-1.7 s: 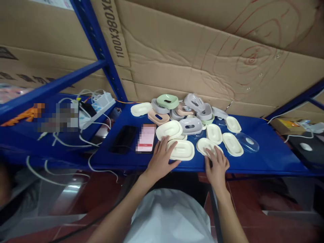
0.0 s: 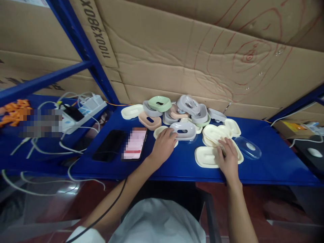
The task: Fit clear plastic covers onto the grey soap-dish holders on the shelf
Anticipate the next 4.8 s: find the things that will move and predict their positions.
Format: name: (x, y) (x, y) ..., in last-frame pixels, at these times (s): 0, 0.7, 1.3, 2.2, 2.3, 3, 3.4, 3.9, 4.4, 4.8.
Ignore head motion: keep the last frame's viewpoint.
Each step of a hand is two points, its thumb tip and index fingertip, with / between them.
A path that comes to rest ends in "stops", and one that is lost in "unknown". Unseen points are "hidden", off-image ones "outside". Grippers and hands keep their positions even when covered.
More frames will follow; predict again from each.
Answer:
grey soap-dish holder: (183, 131) (156, 172) (170, 146) (166, 154) (166, 154) (165, 152) (168, 153) (268, 132) (257, 137) (257, 137)
clear plastic cover: hidden (184, 132) (184, 132) (182, 135) (182, 135) (165, 150) (168, 150) (268, 130) (257, 135) (257, 135)
cream soap-dish tray: (215, 134) (214, 135) (214, 135) (214, 135) (214, 135) (214, 135) (214, 135) (214, 135) (214, 135) (195, 144)
cream soap-dish tray: (208, 157) (208, 157) (208, 157) (208, 157) (208, 157) (208, 157) (208, 157) (208, 157) (208, 157) (176, 154)
cream soap-dish tray: (163, 134) (163, 139) (175, 158) hidden hidden hidden hidden hidden hidden hidden
left hand: (176, 139)/(178, 136) (141, 188)/(146, 183) (160, 157)/(165, 153) (165, 163)/(162, 160) (164, 163)/(164, 154) (165, 162)/(164, 143) (166, 163)/(163, 142) (166, 161)/(169, 148) (197, 176)/(202, 162) (168, 166)/(168, 162)
right hand: (218, 148)/(218, 142) (170, 154)/(166, 144) (187, 170)/(187, 153) (184, 146)/(185, 133) (185, 144)/(185, 135) (176, 165)/(170, 152) (177, 165)/(173, 149) (259, 135)/(275, 131) (223, 150)/(224, 139) (207, 160)/(203, 152)

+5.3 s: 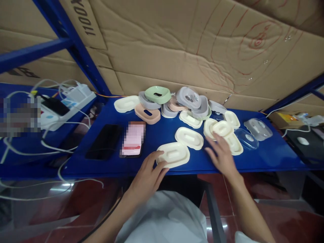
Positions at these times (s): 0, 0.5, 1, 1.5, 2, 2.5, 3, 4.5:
grey soap-dish holder: (200, 106) (200, 106) (200, 106) (200, 106) (200, 106) (203, 104) (211, 102) (168, 157)
clear plastic cover: (247, 138) (248, 142) (180, 159) (173, 147) (208, 143) (206, 140) stops
cream soap-dish tray: (173, 155) (175, 152) (176, 154) (171, 150) (172, 154) (174, 154) (176, 153) (169, 169)
left hand: (164, 167)/(167, 163) (166, 165)/(168, 163) (166, 167)/(168, 149) (167, 163)/(167, 146) (164, 164)/(166, 161) (166, 164)/(167, 162) (167, 162)/(167, 160) (160, 170)/(163, 159)
right hand: (211, 148)/(208, 137) (248, 148)/(255, 141) (184, 171)/(185, 154) (183, 159)/(179, 143) (207, 154)/(211, 140) (201, 111)/(209, 102) (218, 103)/(221, 97) (175, 153)/(172, 143)

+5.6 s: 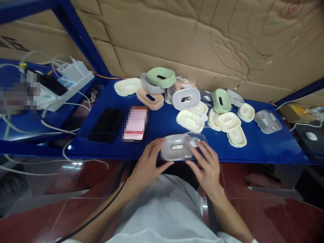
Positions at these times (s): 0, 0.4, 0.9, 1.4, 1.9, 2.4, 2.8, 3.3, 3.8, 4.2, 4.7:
grey soap-dish holder: (177, 147) (177, 146) (178, 145) (214, 145) (260, 139) stops
grey soap-dish holder: (186, 99) (186, 99) (186, 99) (186, 99) (186, 99) (186, 99) (182, 101) (183, 101) (171, 130) (174, 136) (174, 139)
clear plastic cover: (193, 145) (179, 144) (179, 143) (215, 144) (260, 138) stops
clear plastic cover: (202, 117) (202, 117) (202, 117) (202, 117) (202, 117) (197, 122) (192, 118) (192, 118) (192, 118) (192, 118) (192, 122)
cream soap-dish tray: (190, 121) (190, 121) (190, 121) (190, 121) (182, 130) (173, 138) (174, 139) (174, 140) (173, 145) hidden hidden
left hand: (170, 160)/(165, 139) (171, 158)/(167, 138) (171, 158)/(168, 137) (183, 160)/(186, 137) (181, 142)/(186, 138) (169, 149)/(174, 147) (169, 150)/(172, 144) (169, 150)/(173, 143) (167, 148)/(172, 135) (170, 151)/(174, 141) (170, 152)/(174, 144)
right hand: (190, 160)/(192, 146) (181, 159)/(175, 150) (181, 161)/(175, 146) (211, 156)/(226, 141) (253, 143)/(273, 136) (195, 129)/(194, 118) (186, 115)/(183, 110) (190, 113)/(186, 110) (181, 146)/(172, 143) (179, 151)/(175, 141) (192, 141)/(188, 130)

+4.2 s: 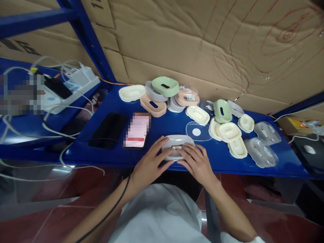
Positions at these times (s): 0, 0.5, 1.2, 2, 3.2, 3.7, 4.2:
grey soap-dish holder: (178, 147) (178, 150) (179, 153) (180, 156) (256, 145) (260, 147) (260, 147)
clear plastic cover: (197, 132) (196, 133) (183, 149) (180, 154) (257, 144) (261, 146) (261, 146)
cream soap-dish tray: (230, 131) (230, 131) (230, 131) (230, 131) (230, 131) (222, 128) (174, 151)
right hand: (180, 161)/(176, 150) (193, 151)/(189, 139) (185, 133)/(182, 136) (179, 168)/(175, 150) (256, 150)/(256, 143) (216, 142)/(214, 136) (203, 127)/(205, 118)

